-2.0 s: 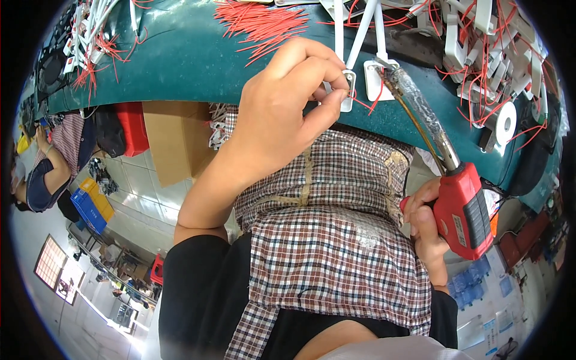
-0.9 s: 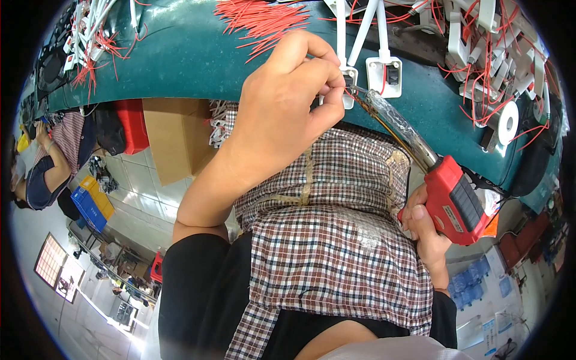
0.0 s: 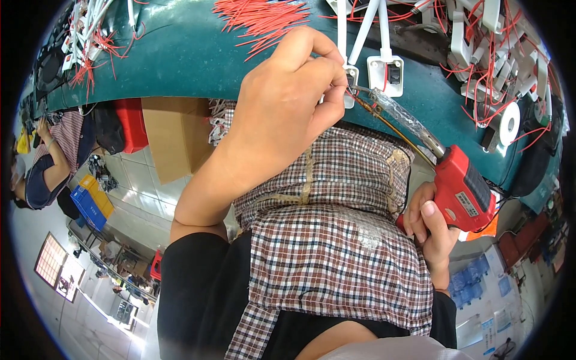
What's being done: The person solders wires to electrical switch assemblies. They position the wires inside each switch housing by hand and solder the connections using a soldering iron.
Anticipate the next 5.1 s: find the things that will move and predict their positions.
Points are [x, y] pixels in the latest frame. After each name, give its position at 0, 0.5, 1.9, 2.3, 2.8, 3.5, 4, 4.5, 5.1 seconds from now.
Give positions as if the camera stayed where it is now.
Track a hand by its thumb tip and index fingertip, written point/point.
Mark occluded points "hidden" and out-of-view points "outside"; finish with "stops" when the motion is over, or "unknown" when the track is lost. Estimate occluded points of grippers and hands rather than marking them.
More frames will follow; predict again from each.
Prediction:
red soldering gun: [448, 164] [451, 168] [454, 171] [455, 173] [461, 174] [465, 176] [463, 178] [447, 177] [441, 172]
short red wire: hidden hidden hidden hidden hidden hidden [277, 35] [345, 86] [347, 84]
left hand: [334, 92]/[332, 85] [330, 88]/[335, 82] [331, 88]/[336, 81] [331, 86]/[336, 79] [332, 95]/[339, 85] [317, 89]/[307, 84] [284, 46]/[267, 46] [325, 95]/[332, 91] [329, 96]/[332, 91]
right hand: [428, 201]/[421, 205] [424, 205]/[419, 205] [426, 204]/[422, 210] [428, 206]/[423, 208] [432, 205]/[427, 207] [434, 205]/[429, 209] [434, 206]/[428, 210] [419, 206]/[418, 200] [415, 202]/[416, 208]

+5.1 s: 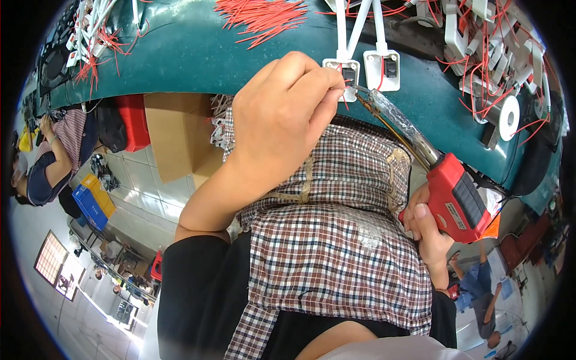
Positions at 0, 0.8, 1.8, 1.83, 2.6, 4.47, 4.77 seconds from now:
right hand: [416, 201]/[417, 207] [421, 199]/[418, 205] [424, 202]/[422, 209] [424, 202]/[422, 209] [422, 202]/[419, 197] [413, 198]/[413, 198] [408, 197]/[408, 197]

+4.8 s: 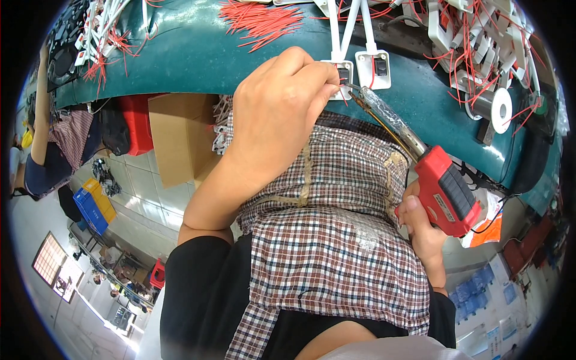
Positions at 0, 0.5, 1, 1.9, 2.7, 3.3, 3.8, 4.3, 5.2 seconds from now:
red soldering gun: [431, 163] [448, 164] [414, 164] [420, 158] [421, 160] [448, 159] [454, 163] [470, 171] [468, 170]
white switch assembly with stem: [340, 71] [342, 64] [332, 80] [331, 72] [329, 75] [322, 75] outside hidden hidden
short red wire: [342, 79] [344, 73] [328, 89] [327, 84] [325, 86] [314, 91] hidden hidden hidden
left hand: [330, 88]/[327, 85] [332, 82]/[331, 77] [320, 94]/[316, 89] [322, 93]/[316, 89] [320, 93]/[307, 89] [318, 50]/[311, 54] outside [354, 85]/[368, 81] [364, 71]/[364, 64]
right hand: [407, 196]/[407, 197] [420, 196]/[419, 200] [395, 197]/[402, 184] [399, 187]/[406, 176] [397, 191]/[405, 176] [423, 186]/[421, 188] [427, 188]/[425, 188] [439, 192]/[433, 200] [435, 194]/[432, 200]

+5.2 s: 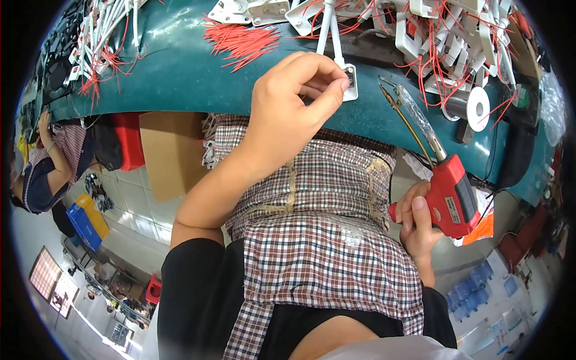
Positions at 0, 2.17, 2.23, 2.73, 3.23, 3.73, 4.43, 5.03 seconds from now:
short red wire: hidden hidden hidden hidden hidden hidden [262, 53] [343, 86]
left hand: [339, 85]/[338, 78] [338, 86]/[337, 82] [338, 86]/[338, 82] [338, 86]/[338, 84] [338, 86]/[338, 84] [339, 92]/[338, 81] [257, 55]/[244, 56] [326, 93]/[329, 89]
right hand: [415, 195]/[413, 201] [411, 198]/[416, 191] [410, 198]/[415, 192] [412, 200]/[419, 192] [413, 200]/[420, 185] stops

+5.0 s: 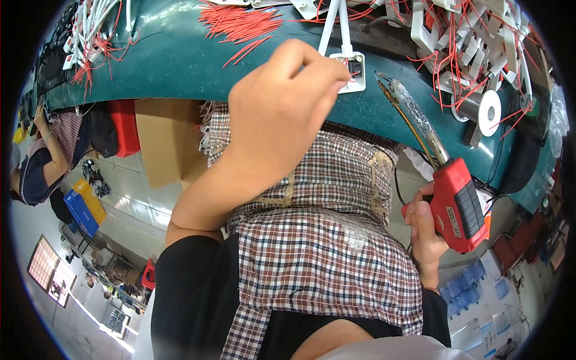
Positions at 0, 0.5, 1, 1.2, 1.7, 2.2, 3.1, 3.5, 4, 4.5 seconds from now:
red soldering gun: [450, 175] [438, 171] [434, 168] [435, 168] [441, 170] [449, 172] [457, 170] [453, 171] [457, 171] [460, 172]
white switch assembly with stem: [348, 62] [348, 62] [348, 62] [348, 62] [348, 62] [348, 62] [338, 79] outside hidden hidden
white switch assembly with stem: [333, 11] [333, 11] [333, 11] [333, 11] [333, 11] [333, 11] [333, 11] [333, 11] [329, 11] [338, 70]
left hand: [332, 83]/[336, 78] [340, 84]/[344, 80] [341, 83]/[346, 78] [340, 85]/[345, 79] [340, 84]/[345, 80] [339, 72]/[335, 67] [326, 62]/[319, 50] unknown
right hand: [415, 202]/[423, 186] [408, 200]/[413, 188] [408, 196]/[411, 194] [409, 198]/[413, 193] [409, 200]/[414, 193] [416, 199]/[420, 193] [429, 191]/[429, 189] stops

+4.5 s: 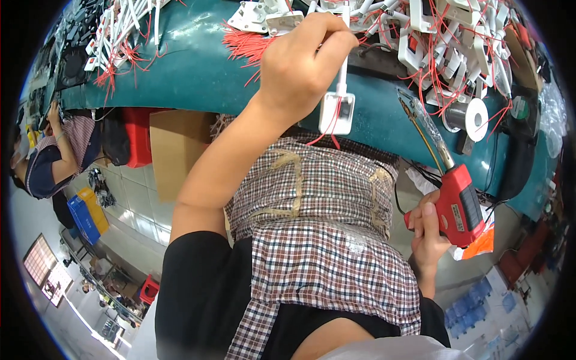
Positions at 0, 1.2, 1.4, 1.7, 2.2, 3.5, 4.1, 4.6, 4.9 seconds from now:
red soldering gun: [454, 179] [445, 183] [442, 181] [429, 182] [424, 179] [437, 174] [437, 174] [441, 176] [440, 178]
short red wire: hidden hidden hidden hidden hidden hidden hidden [274, 57] [316, 74]
left hand: [340, 46]/[349, 38] [332, 83]/[326, 77] [335, 93]/[331, 87] [334, 103]/[334, 97] [335, 105]/[335, 97] unknown
right hand: [426, 202]/[426, 201] [414, 209]/[414, 206] [410, 208]/[412, 205] [400, 212]/[405, 198] [399, 207]/[400, 207] [410, 205]/[407, 210] [410, 206]/[407, 210] stops

